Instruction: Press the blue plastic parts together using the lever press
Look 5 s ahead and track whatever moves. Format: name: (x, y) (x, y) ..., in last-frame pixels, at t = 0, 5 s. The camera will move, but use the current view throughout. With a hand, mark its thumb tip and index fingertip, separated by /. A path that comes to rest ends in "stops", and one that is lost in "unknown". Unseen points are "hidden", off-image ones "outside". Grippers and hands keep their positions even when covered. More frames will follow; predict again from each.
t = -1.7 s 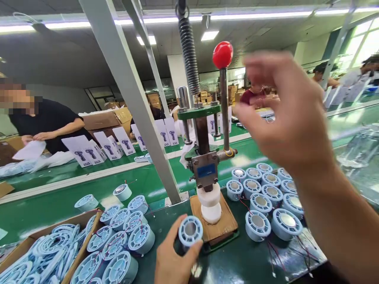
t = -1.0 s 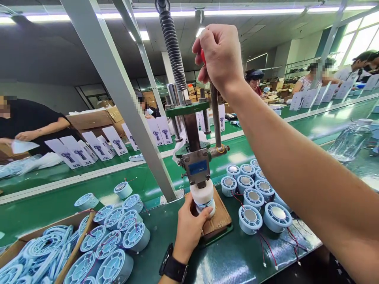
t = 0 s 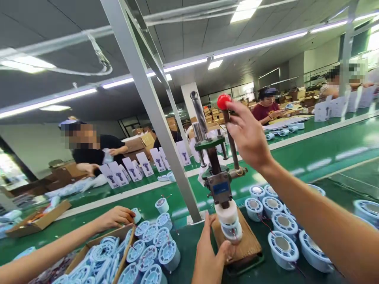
round blue plastic housing with metal center: (162, 206) (209, 239)
left hand: (220, 237)/(206, 211) (218, 252)/(209, 237)

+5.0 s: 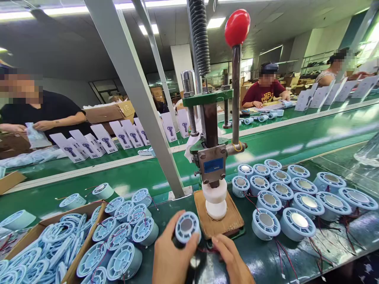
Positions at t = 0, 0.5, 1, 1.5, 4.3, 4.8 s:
press lever with red knob: (236, 79) (236, 79) (304, 107) hidden (231, 90) (231, 90)
round blue plastic housing with metal center: (188, 228) (214, 203) (212, 203) (215, 204) (162, 227) (137, 238)
left hand: (197, 234)/(188, 217) (224, 204)/(217, 189) (219, 208)/(203, 179) (220, 211)/(206, 184) (34, 276)/(38, 264) (102, 200)/(109, 196)

